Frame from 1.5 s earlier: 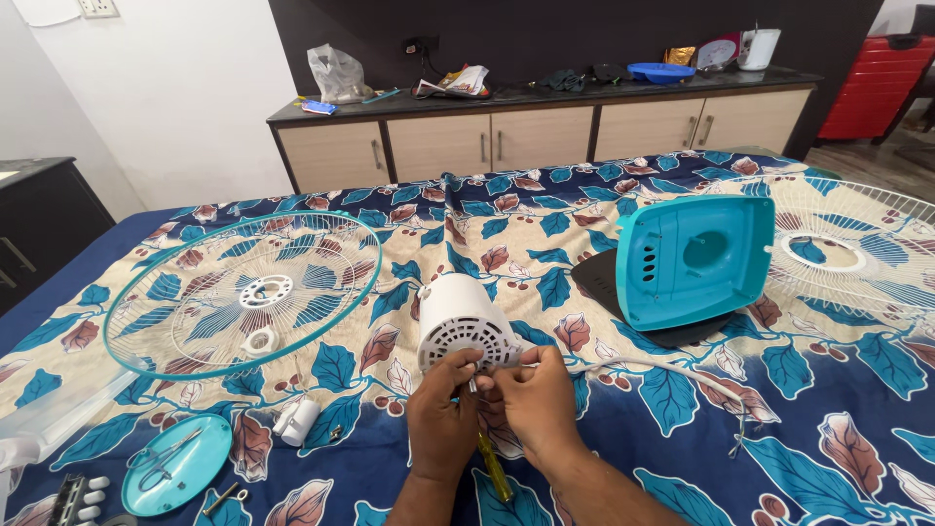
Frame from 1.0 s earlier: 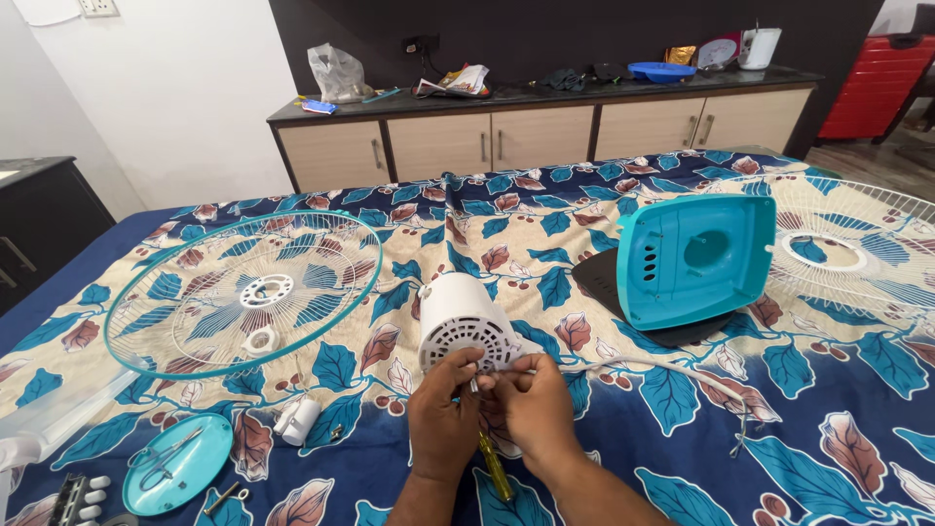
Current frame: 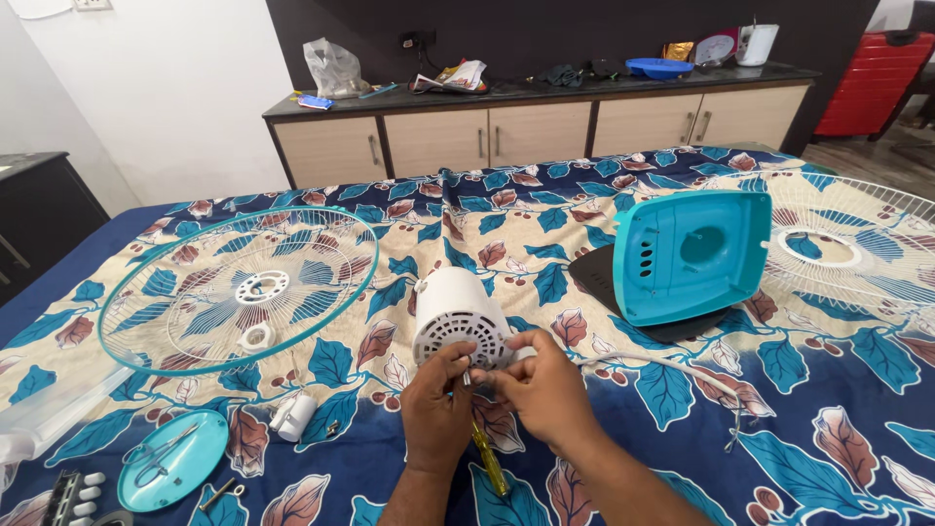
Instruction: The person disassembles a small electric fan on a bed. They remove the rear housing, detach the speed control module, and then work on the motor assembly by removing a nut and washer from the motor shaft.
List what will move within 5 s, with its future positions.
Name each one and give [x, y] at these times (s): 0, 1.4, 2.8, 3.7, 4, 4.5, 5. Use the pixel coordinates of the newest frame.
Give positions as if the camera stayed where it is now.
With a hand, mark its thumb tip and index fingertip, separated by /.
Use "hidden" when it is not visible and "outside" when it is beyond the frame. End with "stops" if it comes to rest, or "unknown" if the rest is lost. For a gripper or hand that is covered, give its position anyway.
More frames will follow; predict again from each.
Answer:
right hand: [482, 376]/[501, 365] [487, 358]/[495, 346] [476, 369]/[488, 362] [484, 366]/[491, 357] stops

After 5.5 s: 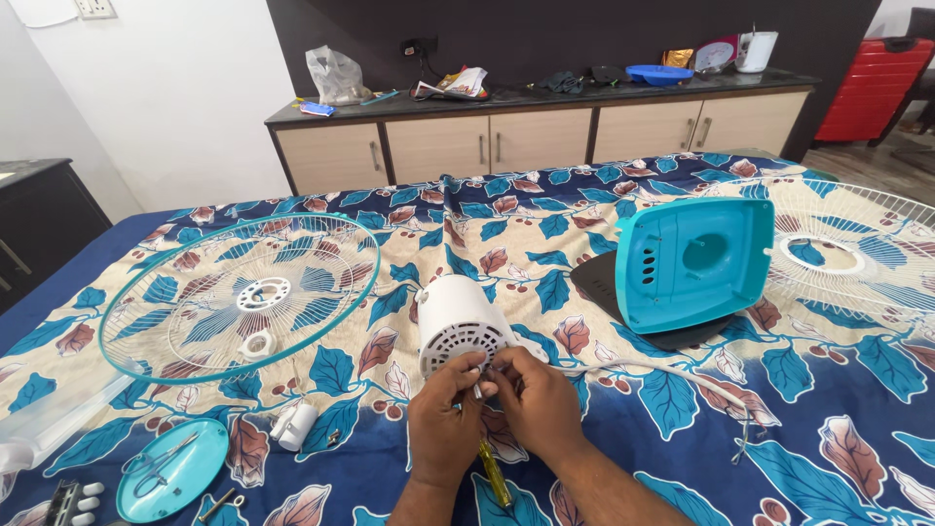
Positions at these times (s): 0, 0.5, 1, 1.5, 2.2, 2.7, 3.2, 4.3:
right hand: [490, 373]/[496, 365] [486, 374]/[496, 365] [485, 373]/[495, 365] [487, 374]/[490, 366] [484, 425]/[490, 413] [482, 401]/[493, 403] [495, 375]/[497, 365] [488, 376]/[495, 370]

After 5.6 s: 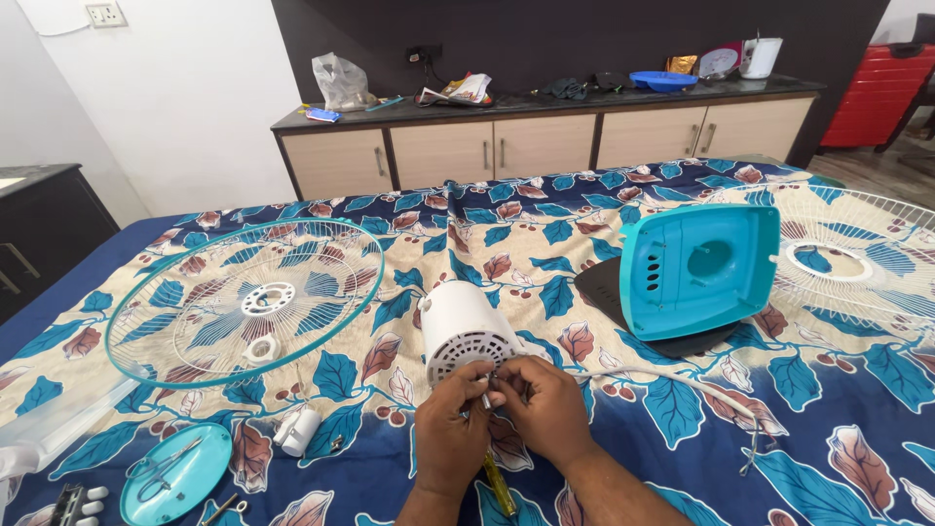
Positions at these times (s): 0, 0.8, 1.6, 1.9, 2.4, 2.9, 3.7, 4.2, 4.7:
yellow-handled screwdriver: [497, 479] [497, 479] [497, 479] [497, 479] [497, 479] [498, 483] [543, 455] [544, 400] [540, 412]
left hand: [493, 390]/[485, 384] [489, 387]/[485, 384] [490, 402]/[481, 393] [488, 405]/[483, 393] [491, 465]/[472, 435] [479, 478]/[485, 463] [481, 442]/[481, 431] [490, 408]/[470, 411] [506, 425]/[487, 425]
right hand: [490, 384]/[501, 374] [498, 376]/[529, 358] [492, 382]/[508, 361] [493, 384]/[508, 365] [495, 381]/[526, 345] [494, 386]/[520, 355] [560, 461]/[557, 449] [536, 403]/[540, 380] [537, 421]/[536, 398]

